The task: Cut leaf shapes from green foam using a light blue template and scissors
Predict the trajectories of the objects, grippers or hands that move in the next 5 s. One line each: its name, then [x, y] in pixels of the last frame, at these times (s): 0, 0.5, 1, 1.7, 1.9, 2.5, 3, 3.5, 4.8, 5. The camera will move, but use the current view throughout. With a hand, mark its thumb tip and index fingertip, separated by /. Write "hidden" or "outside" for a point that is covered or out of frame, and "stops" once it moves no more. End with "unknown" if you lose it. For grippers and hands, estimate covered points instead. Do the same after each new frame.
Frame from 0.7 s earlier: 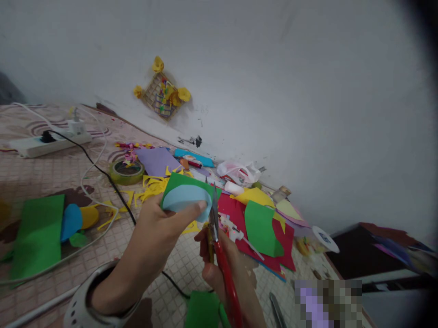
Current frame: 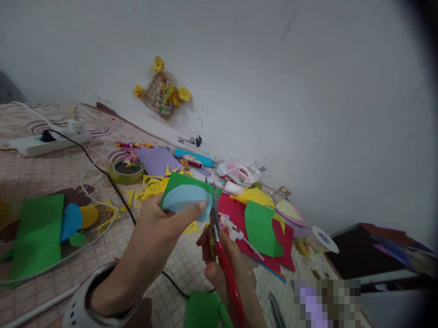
red and yellow scissors: [216, 235] [217, 235] [217, 235] [221, 238] [219, 238] [220, 237] [221, 237] [221, 237] [255, 253] [271, 228]
green foam piece with light blue template: [190, 197] [189, 196] [189, 196] [192, 201] [192, 202] [194, 204] [193, 204] [193, 204] [190, 200] [214, 230]
left hand: [207, 200]/[199, 205] [206, 200]/[199, 206] [208, 201]/[202, 201] [209, 206]/[203, 209] [208, 206]/[201, 209] [211, 210]/[198, 218] [210, 212]/[206, 212] [208, 212]/[204, 213] [207, 210]/[198, 211] [225, 239]/[219, 239]
right hand: [206, 268]/[198, 252] [210, 266]/[198, 254] [206, 264]/[204, 256] [218, 283]/[198, 245] [214, 283]/[197, 245] [214, 276]/[201, 245] [215, 272]/[202, 247] [217, 273]/[205, 252] [258, 296]/[240, 259] [244, 250]/[245, 240]

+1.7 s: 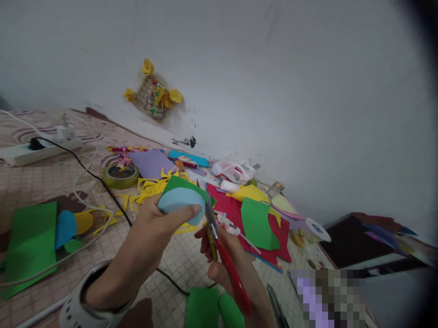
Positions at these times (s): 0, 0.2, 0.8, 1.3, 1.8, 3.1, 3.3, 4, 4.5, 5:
red and yellow scissors: [214, 233] [212, 233] [213, 232] [214, 232] [215, 232] [248, 245] [261, 220] [256, 218] [234, 232] [196, 245]
green foam piece with light blue template: [185, 200] [185, 200] [186, 202] [186, 202] [185, 202] [182, 199] [208, 225] [218, 228] [187, 195] [157, 177]
left hand: [200, 203]/[195, 206] [200, 203]/[194, 206] [204, 207]/[191, 215] [202, 208]/[199, 208] [201, 208]/[197, 210] [199, 207]/[191, 208] [218, 233]/[212, 234] [233, 231]/[229, 233] [202, 194]/[198, 192] [176, 175]/[170, 173]
right hand: [211, 273]/[194, 242] [208, 273]/[193, 242] [208, 267]/[196, 242] [208, 264]/[198, 243] [210, 265]/[200, 248] [250, 284]/[234, 252] [236, 242]/[238, 234] [224, 225]/[229, 224] [224, 252]/[209, 233] [179, 279]/[178, 258]

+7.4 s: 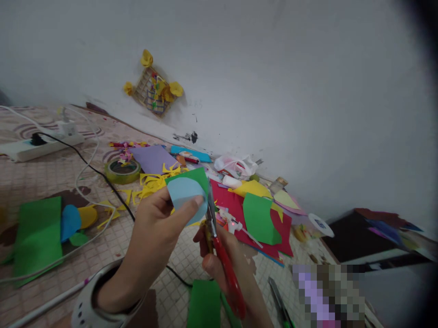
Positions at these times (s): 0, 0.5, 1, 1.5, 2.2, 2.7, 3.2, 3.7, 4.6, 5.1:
red and yellow scissors: [213, 231] [214, 231] [215, 230] [215, 230] [214, 232] [215, 233] [216, 233] [217, 232] [218, 231] [273, 224]
green foam piece with light blue template: [188, 194] [188, 194] [187, 194] [187, 195] [188, 199] [191, 202] [191, 202] [190, 202] [190, 202] [200, 210]
left hand: [204, 193]/[204, 191] [204, 194]/[204, 192] [206, 196]/[203, 193] [205, 193]/[203, 191] [205, 199]/[199, 208] [207, 203]/[204, 210] [205, 205]/[195, 216] [205, 205]/[198, 215] [206, 204]/[202, 210] [214, 215]/[210, 221]
right hand: [203, 257]/[195, 247] [203, 257]/[196, 249] [203, 254]/[200, 249] [201, 254]/[202, 252] [206, 270]/[195, 247] [209, 268]/[197, 248] [212, 269]/[200, 251] [210, 264]/[203, 254] [207, 261]/[209, 254] [266, 249]/[252, 236]

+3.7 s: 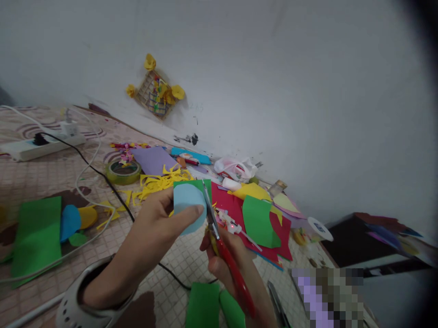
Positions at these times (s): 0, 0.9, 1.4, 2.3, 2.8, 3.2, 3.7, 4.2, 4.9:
red and yellow scissors: [216, 234] [218, 233] [272, 226] [236, 228] [207, 238] [214, 237] [216, 238] stops
green foam piece with light blue template: [191, 203] [190, 203] [201, 211] [201, 210] [171, 188] [191, 206] [194, 211] stops
left hand: [205, 206]/[198, 216] [206, 206]/[202, 212] [214, 217]/[210, 222] [213, 206]/[206, 214] [186, 179]/[180, 184] [204, 200]/[198, 206] [208, 205]/[198, 217] [208, 206]/[198, 218] [205, 207]/[198, 218]
right hand: [209, 265]/[202, 255] [206, 262]/[209, 256] [265, 251]/[251, 238] [214, 244]/[213, 228] [188, 273]/[192, 252] [204, 268]/[194, 251] [207, 269]/[195, 251] [212, 269]/[198, 252] [214, 269]/[205, 255]

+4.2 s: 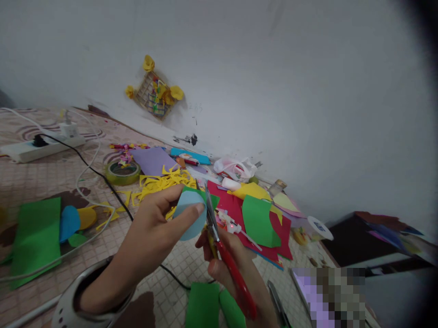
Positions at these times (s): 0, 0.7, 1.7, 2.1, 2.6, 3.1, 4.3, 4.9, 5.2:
red and yellow scissors: [216, 236] [217, 236] [218, 235] [219, 236] [220, 236] [223, 243] [226, 244] [255, 259] [269, 219]
green foam piece with light blue template: [192, 210] [190, 213] [190, 213] [190, 214] [189, 215] [191, 225] [193, 227] [184, 216] [208, 241]
left hand: [206, 205]/[196, 217] [203, 206]/[196, 217] [204, 204]/[195, 217] [204, 205]/[194, 218] [204, 206]/[197, 217] [210, 222]/[210, 224] [211, 225]/[203, 230] [205, 213]/[195, 220] [217, 239]/[206, 250]
right hand: [209, 268]/[196, 252] [212, 268]/[204, 254] [208, 262]/[211, 255] [209, 267]/[211, 255] [211, 269]/[211, 256] [212, 276]/[210, 258] [221, 273]/[217, 263] [259, 307]/[241, 262] [233, 243]/[240, 233]

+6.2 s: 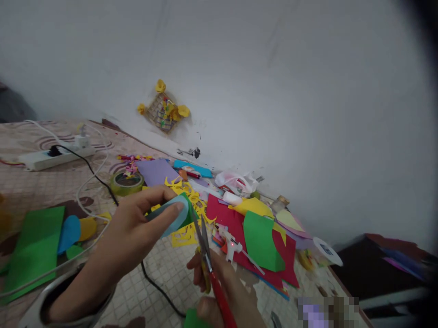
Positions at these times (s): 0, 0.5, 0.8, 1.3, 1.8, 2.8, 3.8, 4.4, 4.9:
red and yellow scissors: [208, 262] [207, 267] [213, 267] [217, 267] [218, 268] [218, 269] [221, 266] [223, 267] [234, 275]
green foam piece with light blue template: [174, 213] [171, 215] [185, 234] [192, 244] [191, 245] [190, 247] [190, 247] [189, 250] [195, 260]
left hand: [185, 203]/[178, 216] [187, 202]/[177, 213] [202, 222]/[192, 237] [214, 234]/[203, 252] [213, 234]/[203, 251] [212, 236]/[199, 250] [208, 234]/[194, 246] [208, 235]/[194, 246] [213, 247]/[199, 257]
right hand: [200, 308]/[190, 272] [193, 319]/[190, 275] [202, 320]/[190, 277] [213, 327]/[195, 274] outside/[198, 270] [216, 327]/[202, 269] [217, 309]/[205, 281] [220, 320]/[206, 277] [233, 324]/[219, 291]

